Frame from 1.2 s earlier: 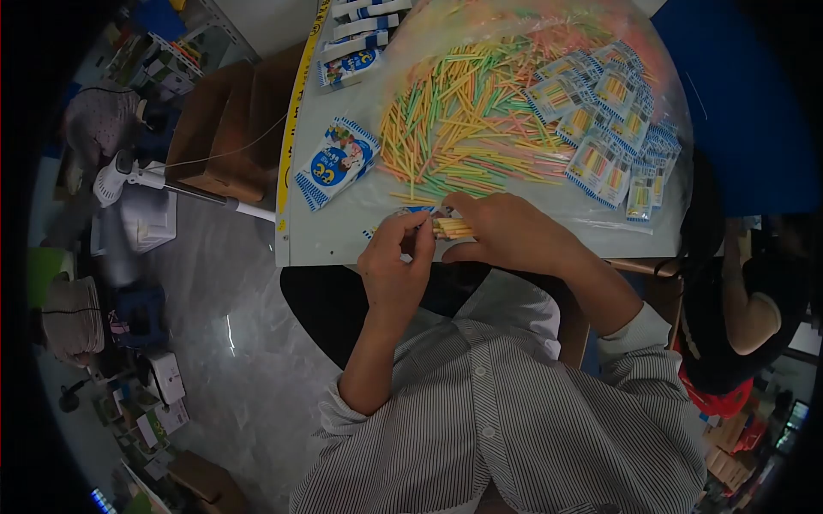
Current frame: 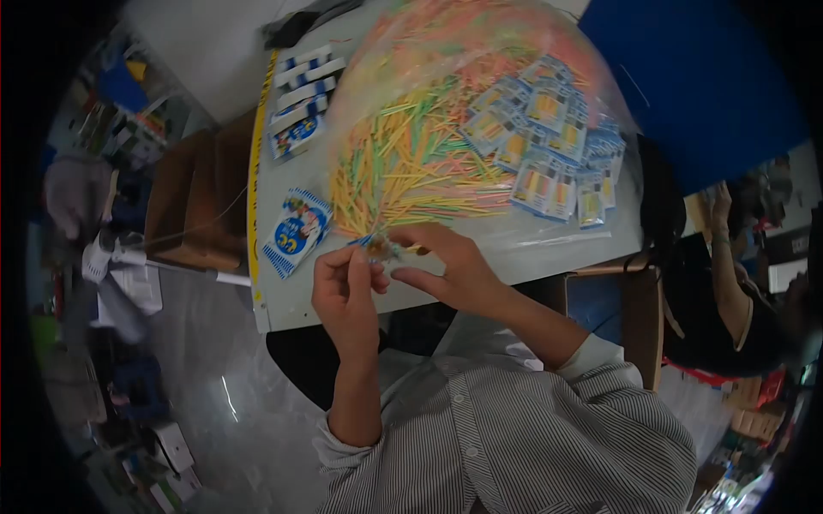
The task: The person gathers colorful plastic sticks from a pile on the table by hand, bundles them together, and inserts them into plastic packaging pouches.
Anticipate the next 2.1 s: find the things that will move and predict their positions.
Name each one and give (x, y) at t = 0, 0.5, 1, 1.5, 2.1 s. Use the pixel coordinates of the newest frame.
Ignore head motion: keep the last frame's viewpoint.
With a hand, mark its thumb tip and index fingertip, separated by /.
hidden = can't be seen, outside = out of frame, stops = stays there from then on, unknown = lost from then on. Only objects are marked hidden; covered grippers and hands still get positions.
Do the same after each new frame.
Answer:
blue and clear plastic pouch: (373, 251) (372, 273) (566, 198) (540, 187) (540, 187)
small bundle of colorful sticks: (383, 251) (375, 276) (567, 200) (540, 186) (540, 186)
left hand: (361, 256)/(358, 251) (402, 284)/(384, 266) (384, 279)/(380, 265) (390, 275)/(387, 263) (408, 268)/(405, 257)
right hand: (405, 269)/(404, 227) (436, 279)/(429, 267) (585, 207)/(586, 208) (569, 203)/(579, 195) (415, 232)/(410, 199)

